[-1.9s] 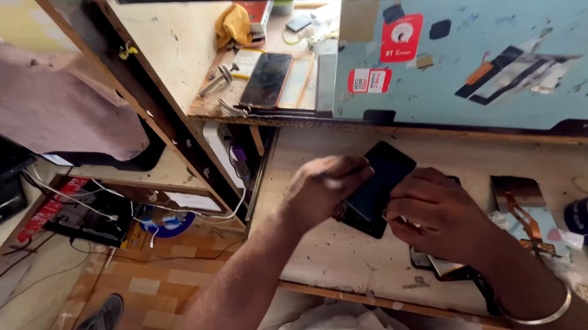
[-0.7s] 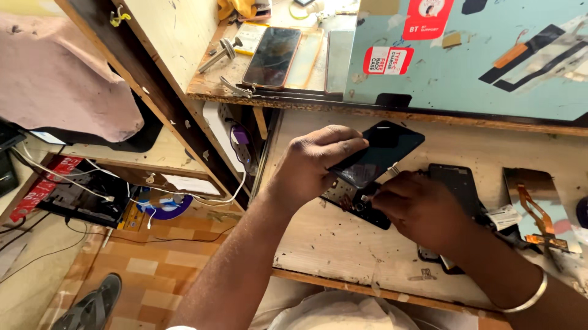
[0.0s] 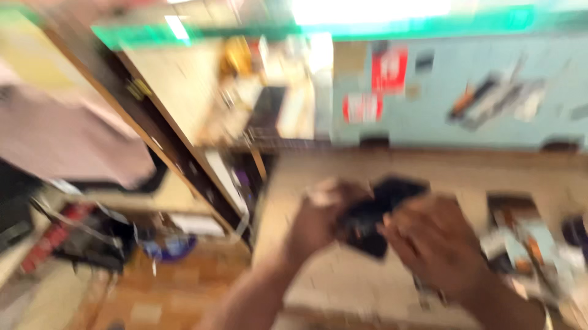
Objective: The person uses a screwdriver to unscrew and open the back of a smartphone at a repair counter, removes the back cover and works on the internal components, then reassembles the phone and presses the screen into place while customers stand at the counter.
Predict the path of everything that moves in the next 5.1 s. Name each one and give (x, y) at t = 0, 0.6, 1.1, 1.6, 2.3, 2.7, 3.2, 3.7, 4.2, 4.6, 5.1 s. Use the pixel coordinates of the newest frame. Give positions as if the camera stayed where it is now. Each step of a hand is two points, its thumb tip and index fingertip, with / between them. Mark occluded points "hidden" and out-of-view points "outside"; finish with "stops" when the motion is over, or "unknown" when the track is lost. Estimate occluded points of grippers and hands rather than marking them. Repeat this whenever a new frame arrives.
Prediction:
smartphone: (381, 204) (384, 195) (386, 201) (376, 210) (389, 199) (385, 200) (373, 202) (376, 198) (384, 204) (384, 198) (370, 185)
left hand: (358, 220)/(369, 191) (357, 213)/(372, 189) (355, 218)/(378, 192) (358, 217)/(372, 203) (362, 208)/(370, 198) (366, 212)/(371, 198) (368, 221)/(369, 194) (362, 208)/(367, 192) (369, 217)/(375, 198) (369, 213)/(369, 195) (357, 200)/(359, 181)
right hand: (380, 227)/(390, 221) (385, 221)/(392, 214) (388, 223)/(395, 219) (384, 225)/(395, 225) (382, 234)/(393, 230) (386, 231)/(398, 226) (380, 225)/(401, 214) (407, 204)/(422, 190) (409, 210)/(444, 196) (418, 202)/(445, 187) (417, 184)/(433, 183)

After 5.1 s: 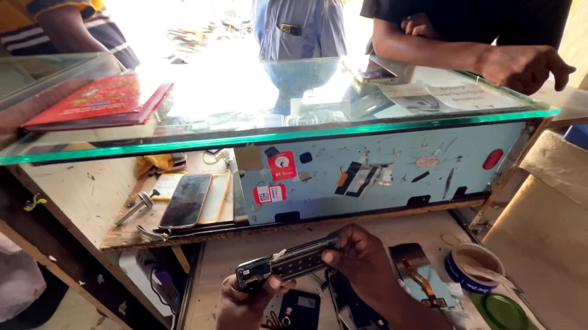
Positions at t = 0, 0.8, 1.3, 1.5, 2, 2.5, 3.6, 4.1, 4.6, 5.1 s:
smartphone: (289, 262) (297, 258) (299, 268) (296, 271) (284, 265) (271, 257) (262, 254) (287, 272) (282, 263) (282, 264)
black inner phone frame with metal plate: (292, 266) (300, 259) (299, 266) (296, 269) (284, 263) (271, 255) (262, 254) (289, 276) (282, 265) (282, 266)
left hand: (280, 280)/(280, 260) (287, 288)/(294, 273) (300, 286)/(301, 270) (295, 288)/(298, 267) (287, 281)/(291, 265) (276, 274)/(281, 262) (250, 260)/(260, 252) (277, 273)/(274, 264) (267, 268)/(269, 265) (264, 265)/(268, 261)
right hand: (328, 254)/(340, 250) (342, 241)/(345, 245) (318, 260)/(325, 258) (314, 267)/(321, 264) (306, 279)/(312, 271) (299, 282)/(310, 277) (301, 272)/(313, 271) (324, 267)/(336, 261) (322, 260)/(331, 250) (324, 257)/(329, 252)

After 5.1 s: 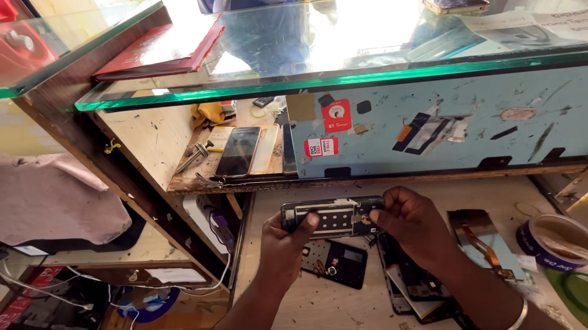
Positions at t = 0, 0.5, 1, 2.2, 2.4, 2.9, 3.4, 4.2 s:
smartphone: (332, 217) (331, 216) (330, 212) (332, 225) (328, 226) (337, 217) (338, 209) (343, 237)
black inner phone frame with metal plate: (332, 219) (331, 218) (330, 213) (333, 232) (329, 229) (337, 221) (338, 209) (343, 237)
left hand: (314, 216)/(318, 213) (313, 215)/(317, 213) (307, 214)/(311, 206) (316, 233)/(311, 214) (318, 236)/(314, 219) (323, 233)/(316, 219) (319, 224)/(327, 209) (294, 235)/(353, 234)
right hand: (376, 214)/(382, 209) (371, 223)/(379, 210) (375, 224)/(384, 210) (378, 239)/(395, 225) (376, 237)/(398, 225) (379, 229)/(401, 222) (380, 228)/(386, 204) (386, 223)/(386, 200)

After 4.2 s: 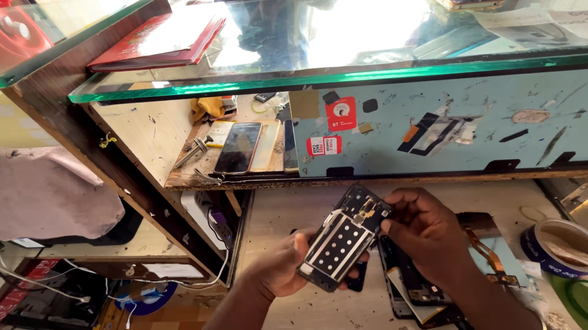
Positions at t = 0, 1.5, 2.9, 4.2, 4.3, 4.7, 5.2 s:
smartphone: (344, 238) (364, 252) (358, 251) (350, 235) (344, 232) (347, 234) (326, 217)
black inner phone frame with metal plate: (344, 238) hidden hidden (350, 235) (344, 232) (347, 234) (326, 217)
left hand: (294, 236)/(353, 235) (328, 266)/(360, 237) (339, 261)/(353, 230) (355, 259)/(354, 247) (353, 257)/(353, 243) (353, 256)/(353, 243) (337, 236)/(338, 223)
right hand: (388, 224)/(388, 201) (385, 260)/(402, 236) (384, 250)/(405, 247) (371, 236)/(383, 214) (367, 240)/(378, 213) (364, 241)/(371, 218) (353, 255)/(360, 224)

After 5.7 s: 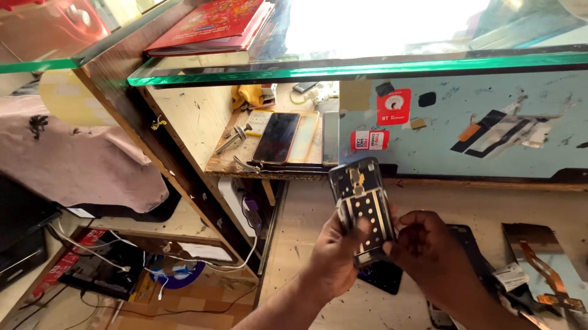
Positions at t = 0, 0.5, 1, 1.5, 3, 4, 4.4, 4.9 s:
smartphone: (364, 211) (363, 217) (370, 222) (366, 222) (364, 217) (364, 232) (361, 228) (356, 211)
black inner phone frame with metal plate: (364, 211) (368, 216) (374, 222) (370, 221) (365, 217) (366, 232) (365, 228) (361, 210)
left hand: (358, 220)/(376, 206) (365, 236)/(366, 190) (381, 261)/(363, 181) (379, 256)/(371, 190) (392, 248)/(344, 185) (351, 289)/(378, 209) (359, 281)/(372, 205) (374, 257)/(363, 199)
right hand: (387, 248)/(399, 228) (367, 276)/(382, 232) (385, 285)/(381, 234) (384, 280)/(382, 235) (405, 266)/(399, 240) (379, 305)/(396, 262) (384, 293)/(392, 262) (397, 273)/(394, 250)

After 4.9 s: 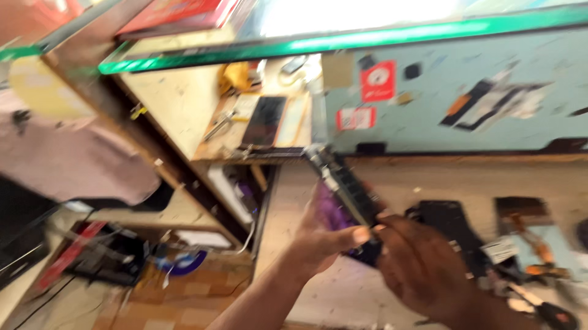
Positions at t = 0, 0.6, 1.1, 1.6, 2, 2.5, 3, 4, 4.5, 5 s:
smartphone: (345, 191) (345, 190) (349, 197) (349, 199) (348, 200) (351, 200) (340, 196) (306, 188) (300, 187) (349, 212)
black inner phone frame with metal plate: (349, 189) (350, 189) (354, 196) (354, 197) (355, 198) (373, 183) (386, 178) (404, 177) (412, 185) (395, 234)
left hand: (361, 235)/(352, 178) (362, 220)/(352, 174) (365, 226)/(360, 182) (367, 229)/(360, 181) (365, 233)/(363, 181) (361, 234)/(360, 177) (357, 212)/(353, 187) (309, 197)/(313, 160) (285, 194)/(306, 158) (357, 228)/(362, 193)
right hand: (387, 250)/(382, 227) (386, 239)/(387, 219) (387, 235)/(392, 224) (386, 238)/(390, 226) (389, 241)/(392, 228) (411, 229)/(415, 211) (411, 217)/(418, 209) (465, 174)/(451, 183) (470, 175)/(461, 191) (413, 211)/(419, 223)

